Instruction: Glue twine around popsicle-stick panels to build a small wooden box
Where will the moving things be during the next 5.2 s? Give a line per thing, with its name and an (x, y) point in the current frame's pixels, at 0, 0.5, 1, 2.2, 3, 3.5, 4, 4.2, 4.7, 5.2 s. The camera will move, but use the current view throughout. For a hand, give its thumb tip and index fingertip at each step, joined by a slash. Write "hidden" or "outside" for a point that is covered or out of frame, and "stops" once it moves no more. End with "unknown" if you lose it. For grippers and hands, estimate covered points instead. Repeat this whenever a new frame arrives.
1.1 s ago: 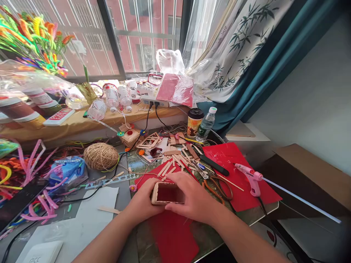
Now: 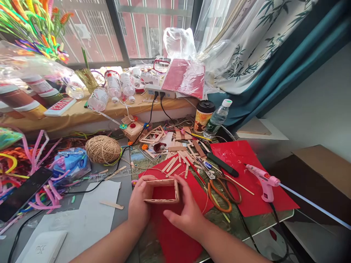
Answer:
twine-wrapped popsicle-stick box: (161, 192) (161, 194) (163, 209) (174, 220) (189, 252) (198, 238) (155, 220) (152, 227) (140, 213) (159, 220)
left hand: (146, 180)/(154, 182) (146, 179)/(155, 179) (174, 236)/(135, 206) (155, 219)/(157, 187) outside/(185, 228) outside/(178, 210) (144, 225)/(146, 196) (129, 205)/(147, 201) (138, 195)/(151, 195) (140, 203)/(151, 193)
right hand: (167, 207)/(174, 178) (169, 204)/(168, 183) (167, 220)/(171, 199) (192, 215)/(171, 202) (182, 226)/(175, 218) unknown

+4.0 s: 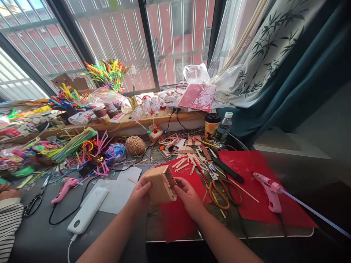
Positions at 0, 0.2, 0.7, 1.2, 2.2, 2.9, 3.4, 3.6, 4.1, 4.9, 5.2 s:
twine-wrapped popsicle-stick box: (160, 185) (157, 188) (152, 185) (163, 188) (163, 189) (168, 183) (168, 184) (168, 184) (165, 175) (159, 172) (162, 172)
short piece of twine: (206, 193) (206, 193) (206, 193) (206, 193) (206, 193) (206, 193) (206, 193) (206, 193) (204, 190) (171, 171) (173, 168)
left hand: (153, 182)/(157, 172) (146, 172)/(157, 176) (152, 173)/(161, 176) (153, 175)/(161, 174) (153, 179)/(158, 175) (160, 180)/(164, 174) (159, 178)/(162, 176) (168, 189)/(162, 173) (160, 167)/(161, 166) (150, 164)/(158, 165) (153, 166)/(157, 166)
right hand: (174, 186)/(171, 181) (172, 194)/(169, 190) (178, 181)/(172, 184) (175, 187)/(172, 179) (162, 206)/(170, 179) (180, 180)/(177, 170) (179, 180)/(174, 173) (182, 177)/(177, 170) (200, 207)/(189, 205) (173, 171)/(172, 172) (173, 169)/(176, 169)

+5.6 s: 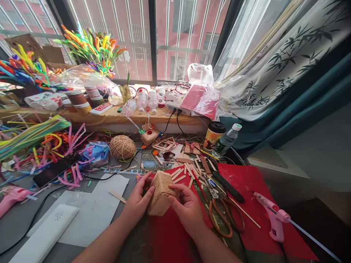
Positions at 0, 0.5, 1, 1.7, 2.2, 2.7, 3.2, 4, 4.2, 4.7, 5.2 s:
twine-wrapped popsicle-stick box: (161, 194) (158, 191) (156, 189) (151, 184) (151, 183) (155, 190) (157, 202) (167, 216) (165, 216) stops
short piece of twine: (166, 191) (159, 205) (161, 199) (170, 191) (164, 194) (175, 189) (161, 177) (178, 200) stops
wooden popsicle stick: hidden hidden hidden hidden hidden hidden (188, 171) (190, 171) (188, 168) (187, 172) (167, 218)
left hand: (153, 185)/(153, 174) (157, 204)/(153, 172) (161, 204)/(152, 171) (156, 194)/(142, 169) (149, 185)/(144, 174) (155, 199)/(153, 193) (149, 192)/(146, 178) (158, 200)/(164, 198) (151, 192)/(161, 194) (160, 206)/(164, 200) (158, 198)/(166, 195)
right hand: (168, 197)/(169, 187) (160, 207)/(162, 196) (164, 201)/(165, 195) (166, 201)/(167, 216) (169, 194)/(167, 207) (180, 188)/(176, 192) (175, 186)/(174, 190) (190, 173)/(191, 172) (186, 173)/(188, 167) (191, 178)/(188, 178) (174, 214)/(175, 210)

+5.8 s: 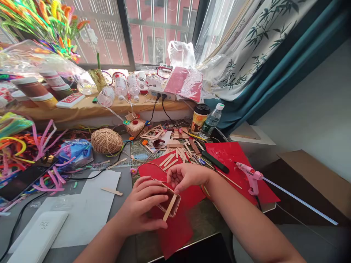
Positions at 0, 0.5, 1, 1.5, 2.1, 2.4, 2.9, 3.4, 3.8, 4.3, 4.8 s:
twine-wrapped popsicle-stick box: (165, 199) (163, 198) (164, 198) (166, 198) (166, 197) (166, 198) (166, 198) (167, 199) (165, 200) (162, 198) (156, 185)
wooden popsicle stick: (170, 207) (173, 202) (174, 207) (176, 208) (176, 206) (176, 209) (176, 208) (177, 207) (176, 208) (175, 204) (169, 185)
left hand: (166, 227)/(170, 199) (169, 229)/(169, 204) (169, 218)/(175, 215) (169, 217)/(177, 217) (169, 213)/(176, 218) (170, 214)/(176, 218) (173, 223)/(175, 219) (171, 238)/(178, 219) (149, 193)/(154, 186) (166, 211)/(157, 181) (161, 194)/(149, 175)
right hand: (179, 199)/(171, 183) (180, 183)/(180, 185) (180, 191)/(183, 189) (180, 188)/(183, 191) (186, 189)/(183, 188) (181, 213)/(179, 199) (174, 219)/(180, 199) (168, 232)/(180, 200) (169, 227)/(180, 198) (171, 220)/(177, 193) (168, 199)/(167, 178)

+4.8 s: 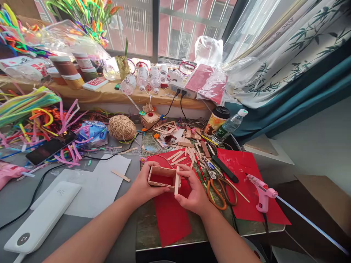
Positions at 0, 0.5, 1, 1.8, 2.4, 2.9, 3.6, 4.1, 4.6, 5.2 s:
twine-wrapped popsicle-stick box: (163, 179) (167, 184) (167, 183) (171, 189) stops
wooden popsicle stick: (177, 181) (181, 186) (180, 187) (193, 169) (207, 165) (206, 166) (192, 188) (191, 184) (187, 187) (188, 191)
wooden popsicle stick: (174, 156) (174, 156) (174, 156) (174, 156) (179, 154) (176, 159) (184, 139) (176, 179) (177, 188) (180, 189)
wooden popsicle stick: (177, 157) (177, 157) (177, 157) (177, 157) (177, 157) (178, 161) (185, 142) (171, 180) (171, 191) (173, 191)
left hand: (168, 189)/(159, 168) (163, 184)/(161, 172) (161, 177)/(162, 172) (152, 172)/(159, 168) (179, 157)/(178, 152) (180, 159)/(178, 154) (186, 150)/(183, 146) (181, 181)/(175, 176) (175, 187)/(174, 178) (178, 184)/(178, 175)
right hand: (175, 195)/(177, 174) (178, 200)/(180, 177) (179, 202)/(178, 176) (206, 175)/(191, 165) (217, 167)/(205, 163) (218, 168)/(205, 164) (191, 202)/(194, 180) (190, 203)/(194, 182) (186, 205)/(191, 182) (186, 206)/(186, 177)

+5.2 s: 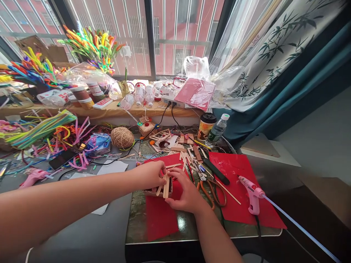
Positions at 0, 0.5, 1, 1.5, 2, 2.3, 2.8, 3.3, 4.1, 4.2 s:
left hand: (162, 183)/(164, 175) (162, 184)/(161, 177) (162, 184)/(161, 177) (164, 185)/(162, 178) (162, 183)/(161, 179) (161, 182)/(161, 181) (163, 191)/(166, 171) (160, 199)/(167, 171) (163, 203)/(166, 172) (162, 203)/(166, 171)
right hand: (167, 201)/(166, 174) (167, 202)/(164, 174) (162, 209)/(164, 172) (160, 209)/(164, 172) (159, 206)/(164, 173) (162, 205)/(167, 172) (161, 205)/(166, 173) (162, 204)/(166, 172) (163, 207)/(167, 172) (163, 208)/(167, 171)

